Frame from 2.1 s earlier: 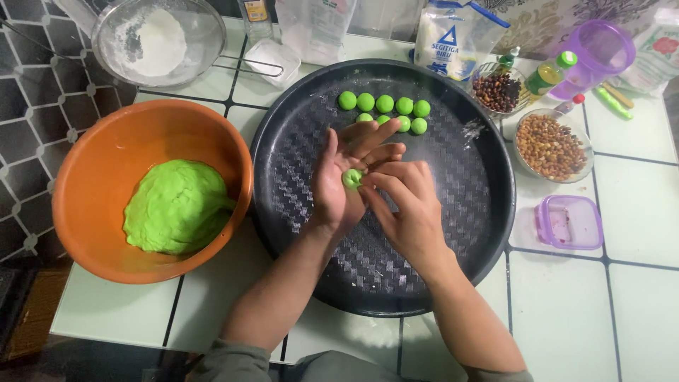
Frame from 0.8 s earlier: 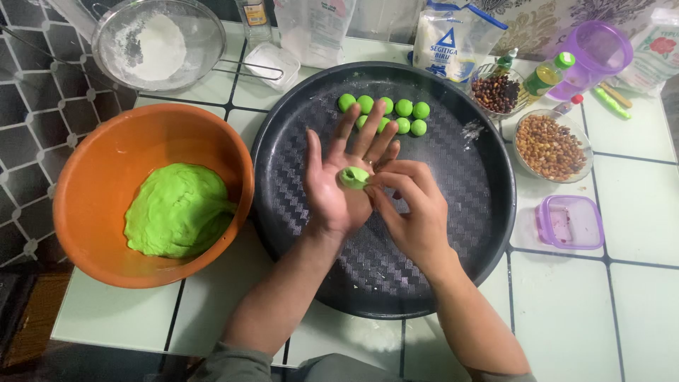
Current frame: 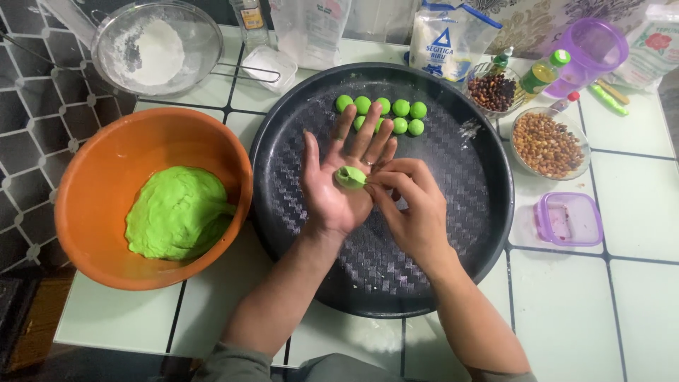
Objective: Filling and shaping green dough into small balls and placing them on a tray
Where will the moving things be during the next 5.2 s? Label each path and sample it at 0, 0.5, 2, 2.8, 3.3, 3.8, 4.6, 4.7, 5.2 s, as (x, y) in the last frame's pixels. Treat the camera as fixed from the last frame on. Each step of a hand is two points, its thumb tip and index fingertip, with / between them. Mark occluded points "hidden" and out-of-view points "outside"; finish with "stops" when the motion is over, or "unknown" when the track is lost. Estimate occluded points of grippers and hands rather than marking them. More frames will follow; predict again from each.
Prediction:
small piece of green dough: (351, 177) (354, 180) (361, 189) (363, 187) (374, 194) (366, 190) (363, 186) (366, 187) (356, 186)
left hand: (303, 133)/(350, 106) (309, 135)/(356, 110) (334, 142)/(384, 124) (340, 147)/(392, 128) (344, 151)/(400, 133) (356, 137)/(407, 120) (307, 145)/(370, 119) (304, 144)/(364, 111) (298, 141)/(355, 106)
right hand: (371, 183)/(371, 175) (366, 190)/(372, 170) (366, 190)/(369, 182) (367, 188)/(368, 180) (366, 190)/(365, 177) (366, 189)/(368, 177) (366, 193)/(369, 181) (364, 195)/(370, 180) (370, 193)/(371, 182)

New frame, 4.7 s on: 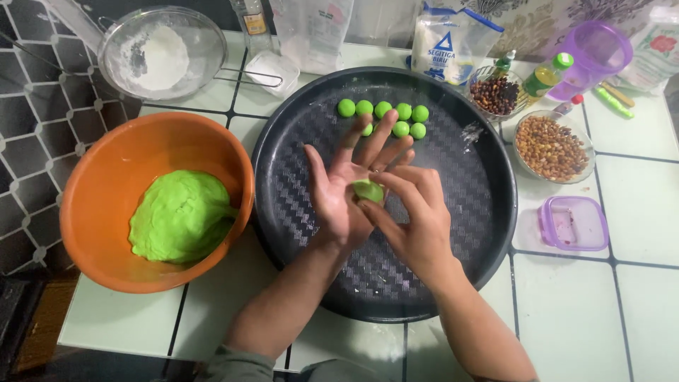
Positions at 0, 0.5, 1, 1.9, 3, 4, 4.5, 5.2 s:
small piece of green dough: (367, 191) (357, 190) (356, 190) (352, 186) (341, 182) (339, 180) (344, 182) (354, 185)
left hand: (304, 148)/(365, 115) (299, 145)/(355, 110) (302, 145)/(354, 113) (302, 141)/(351, 117) (287, 136)/(334, 113) (288, 136)/(330, 119) (298, 134)/(340, 118) (333, 133)/(366, 127)
right hand: (365, 199)/(371, 184) (370, 197)/(372, 186) (371, 198)/(371, 191) (372, 196)/(372, 189) (385, 189)/(379, 182) (374, 204)/(357, 179) (380, 202)/(359, 175) (378, 203)/(353, 183)

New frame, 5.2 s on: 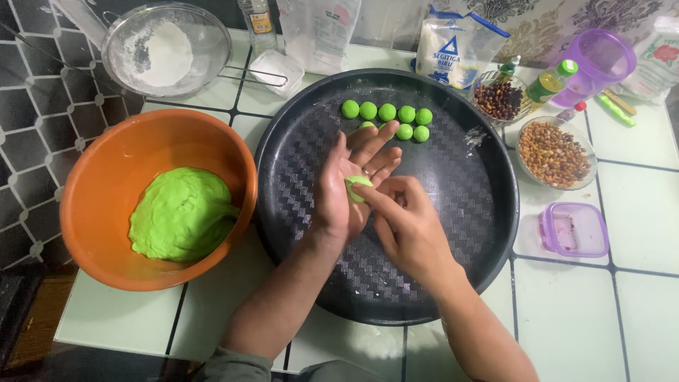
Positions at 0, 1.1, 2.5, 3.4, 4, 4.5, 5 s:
left hand: (338, 135)/(372, 130) (340, 136)/(389, 123) (311, 143)/(378, 110) (322, 144)/(381, 122) (334, 146)/(396, 129) (343, 160)/(394, 145) (332, 147)/(397, 126)
right hand: (382, 206)/(358, 186) (367, 207)/(372, 175) (335, 224)/(320, 187) (340, 219)/(329, 183) (348, 222)/(336, 186) (361, 197)/(350, 158) (351, 218)/(341, 182)

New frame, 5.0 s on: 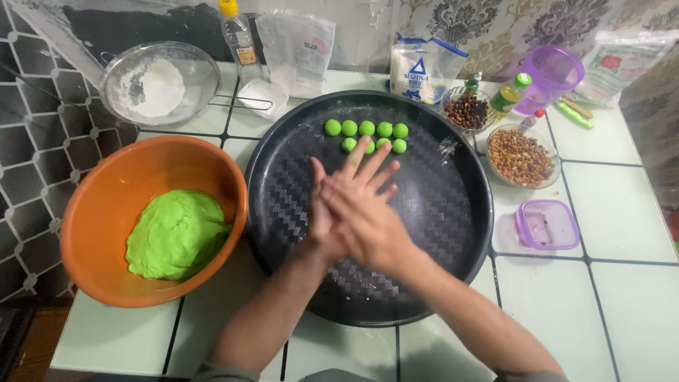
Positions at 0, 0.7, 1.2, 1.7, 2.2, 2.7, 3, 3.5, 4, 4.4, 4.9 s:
left hand: (314, 159)/(372, 138) (311, 158)/(363, 137) (316, 158)/(370, 140) (341, 163)/(369, 144) (312, 155)/(362, 132) (335, 164)/(374, 146) (327, 168)/(368, 144) (314, 159)/(365, 135) (309, 157)/(365, 133) (323, 161)/(372, 142) (322, 160)/(368, 145)
right hand: (334, 221)/(324, 189) (344, 200)/(336, 168) (332, 220)/(321, 189) (343, 200)/(333, 166) (330, 213)/(324, 177) (329, 217)/(321, 182) (341, 198)/(332, 163) (338, 213)/(320, 169) (361, 217)/(350, 189) (370, 218)/(364, 191) (361, 211)/(360, 199)

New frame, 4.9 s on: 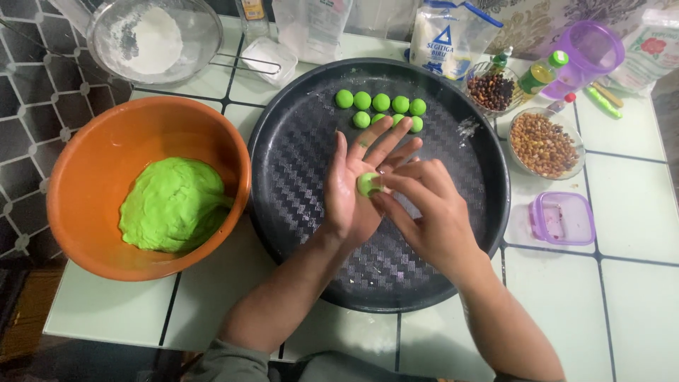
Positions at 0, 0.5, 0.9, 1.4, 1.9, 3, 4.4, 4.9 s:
small piece of green dough: (369, 185) (364, 181) (367, 178) (365, 180) (364, 177) (351, 172) hidden hidden
left hand: (339, 134)/(391, 121) (341, 132)/(386, 125) (345, 132)/(386, 128) (340, 129)/(384, 126) (338, 127)/(381, 125) (320, 122)/(361, 117) (310, 130)/(372, 97) (308, 121)/(377, 93)
right hand: (379, 194)/(378, 181) (369, 193)/(370, 179) (370, 189)/(367, 180) (374, 190)/(377, 176) (379, 187)/(379, 175) (365, 199)/(358, 169) (344, 180)/(320, 144) (324, 202)/(310, 163)

